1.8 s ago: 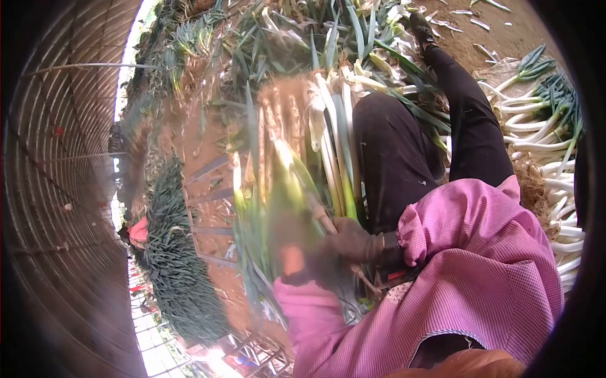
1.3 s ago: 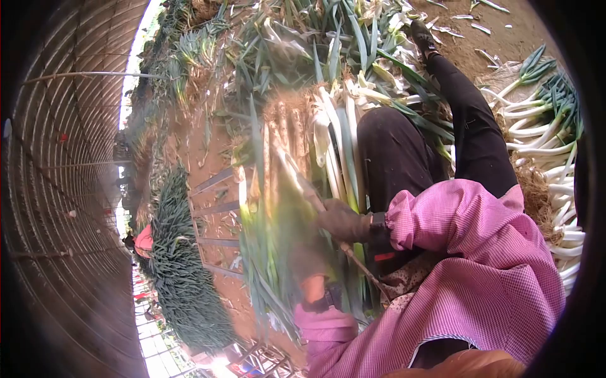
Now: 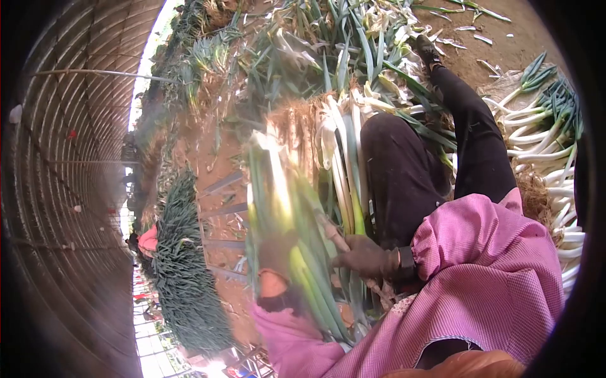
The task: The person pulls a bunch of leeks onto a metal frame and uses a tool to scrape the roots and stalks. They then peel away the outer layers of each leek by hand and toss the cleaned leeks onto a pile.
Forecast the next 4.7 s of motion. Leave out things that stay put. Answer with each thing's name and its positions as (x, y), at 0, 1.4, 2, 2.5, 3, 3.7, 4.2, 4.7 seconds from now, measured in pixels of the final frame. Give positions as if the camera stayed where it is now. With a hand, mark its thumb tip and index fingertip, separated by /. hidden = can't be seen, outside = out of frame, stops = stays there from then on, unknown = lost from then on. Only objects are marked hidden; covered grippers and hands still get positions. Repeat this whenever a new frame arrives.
metal air nozzle tool with hose: (338, 241) (325, 201) (383, 130) (408, 102) (390, 135) (340, 257) (347, 253) (354, 259)
leek: (289, 232) (334, 285) (310, 182) (248, 159) (302, 164) (358, 205) stops
leek: hidden hidden hidden hidden hidden (293, 204) (301, 209) (323, 201)
left hand: (292, 232)/(293, 231) (346, 315)/(349, 312) (303, 219)/(299, 214) (239, 142)/(236, 155) (305, 178)/(293, 185) (326, 242)/(305, 250) (314, 233)/(304, 240) (308, 206)/(312, 211)
right hand: (333, 264)/(335, 249) (317, 216)/(312, 216) (367, 141)/(373, 154) (394, 106)/(397, 115) (372, 151)/(372, 154) (346, 283)/(335, 284) (343, 281)/(348, 272) (350, 284)/(360, 274)

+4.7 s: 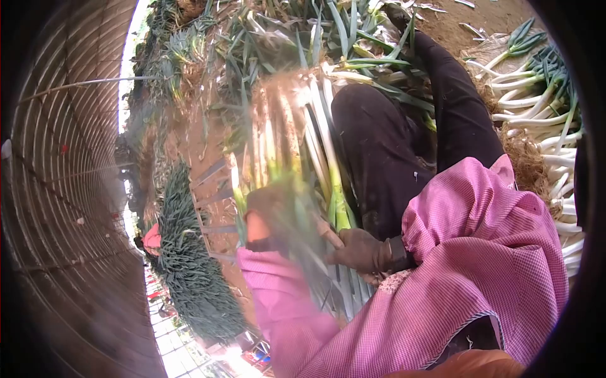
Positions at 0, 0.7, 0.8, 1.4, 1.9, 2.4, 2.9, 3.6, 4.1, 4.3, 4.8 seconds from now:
metal air nozzle tool with hose: (330, 236) (333, 217) (333, 217) (334, 219) (330, 211) (319, 194) (296, 173) (313, 212) (311, 180) (306, 178) (309, 184)
leek: (297, 180) (304, 166) (304, 166) (292, 182) (293, 174) (296, 188) (291, 200) (293, 196) (304, 220) (309, 224) (307, 225)
long green leek leaf: hidden (273, 167) (245, 150) (342, 72) (342, 72) (342, 72) hidden hidden hidden hidden hidden
left hand: (282, 186)/(287, 190) (217, 121)/(228, 129) (177, 112)/(200, 111) (310, 197)/(310, 192) (304, 189)/(297, 192) (322, 225)/(310, 226) (333, 238)/(319, 239) (310, 231)/(294, 233) (325, 265)/(321, 263) (330, 270)/(329, 262) (320, 270)/(326, 260)
right hand: (326, 262)/(339, 251) (324, 229)/(331, 223) (324, 226)/(334, 222) (327, 242)/(338, 238) (324, 236)/(335, 231) (312, 214)/(312, 210) (296, 186)/(286, 188) (309, 230)/(308, 229) (310, 202)/(300, 200) (311, 198)/(299, 197) (312, 205)/(301, 205)

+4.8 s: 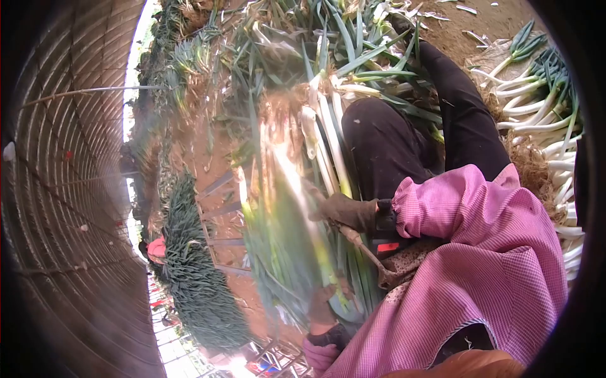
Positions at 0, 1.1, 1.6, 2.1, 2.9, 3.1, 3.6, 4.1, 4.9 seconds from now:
metal air nozzle tool with hose: (320, 200) (328, 239) (324, 239) (325, 235) (329, 240) (327, 249) (315, 215) (306, 186) (305, 190)
leek: (318, 241) (322, 196) stops
left hand: (331, 285)/(337, 275) (321, 244)/(308, 243) (316, 228)/(304, 228) (316, 230)/(304, 230) (315, 227)/(305, 227) (315, 226)/(305, 226) (313, 220)/(305, 220) (312, 220)/(305, 220) (307, 210)/(306, 212)
right hand: (323, 222)/(313, 221) (327, 258)/(331, 257) (332, 264)/(325, 264) (330, 263)/(319, 261) (333, 266)/(316, 262) (331, 276)/(322, 274) (306, 238)/(312, 235) (306, 205)/(305, 201) (305, 204)/(297, 199)

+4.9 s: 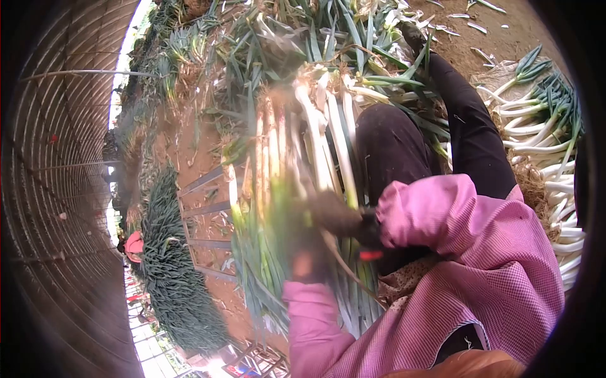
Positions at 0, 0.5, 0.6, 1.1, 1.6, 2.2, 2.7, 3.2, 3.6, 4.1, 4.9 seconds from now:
metal air nozzle tool with hose: (310, 197) (336, 239) (338, 239) (348, 215) (356, 219) (371, 228) (355, 203) (328, 223) (329, 243) (337, 252) (330, 237)
leek: (294, 198) (289, 218) (297, 223) (319, 221) (333, 240) (321, 224) (312, 216) (318, 211) stops
leek: hidden hidden hidden hidden hidden hidden hidden (274, 215) (282, 209) stops
left hand: (306, 218)/(304, 219) (295, 237)/(301, 234) (301, 243)/(307, 240) (325, 255)/(321, 253) (346, 274)/(339, 270) (374, 264)/(368, 259) (359, 249)/(353, 247) (305, 236)/(293, 237) (290, 225)/(279, 234) (297, 232)/(293, 238) (232, 166)/(238, 170)
right hand: (309, 213)/(300, 206) (328, 277)/(328, 264) (330, 277)/(329, 263) (341, 246)/(342, 240) (343, 239)/(351, 241) (358, 238)/(363, 246) (340, 207)/(344, 221) (317, 242)/(312, 239) (330, 260)/(327, 261) (331, 271)/(337, 272) (331, 264)/(319, 255)

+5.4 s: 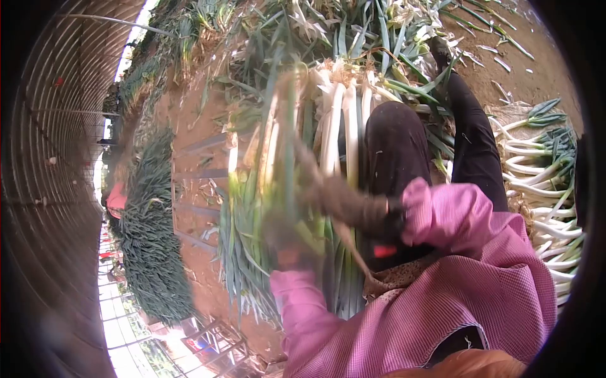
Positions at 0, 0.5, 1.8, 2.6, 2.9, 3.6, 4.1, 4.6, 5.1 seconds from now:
metal air nozzle tool with hose: (314, 178) (320, 229) (313, 154) (308, 151) (314, 146) (364, 187) (341, 165) (359, 99) (319, 210)
leek: (284, 189) (286, 190) (299, 178) (300, 176) (302, 180) (330, 195) (340, 196) (327, 182) (325, 188)
left hand: (291, 213)/(284, 212) (292, 210)/(284, 210) (311, 209)/(298, 201) (307, 209)/(294, 202) (312, 227)/(297, 222) (341, 236)/(327, 227) (352, 219)/(336, 214) (350, 207)/(342, 198) (283, 215)/(267, 209)
right hand: (306, 197)/(304, 193) (314, 251)/(309, 222) (307, 169)/(294, 164) (303, 161)/(294, 151) (305, 158)/(294, 150) (352, 218)/(347, 209) (331, 179)/(332, 187) (339, 63)/(341, 77) (307, 230)/(310, 227)

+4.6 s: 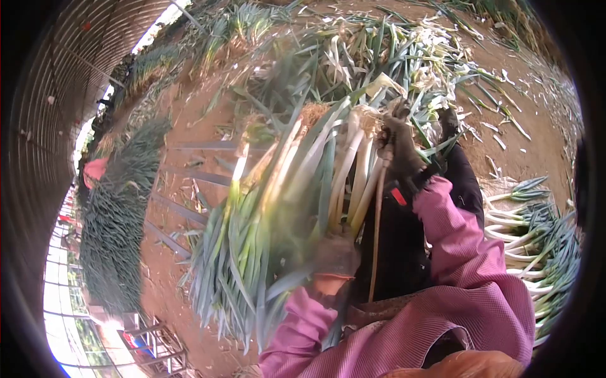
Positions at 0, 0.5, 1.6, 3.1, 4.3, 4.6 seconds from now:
metal air nozzle tool with hose: (388, 146) (323, 236) (305, 270) (305, 214) (338, 240) (381, 224)
leek: hidden (272, 200) (275, 209) (290, 240) (303, 250) (350, 198)
left hand: (351, 240)/(345, 230) (281, 235)/(266, 225) (285, 244)/(270, 236) (310, 289)/(286, 274) (315, 301)/(302, 284) (350, 266)/(343, 244)
right hand: (381, 112)/(379, 124) (309, 252)/(310, 251) (297, 289)/(294, 280) (296, 227)/(299, 231) (326, 262)/(325, 257) (367, 243)/(366, 248)

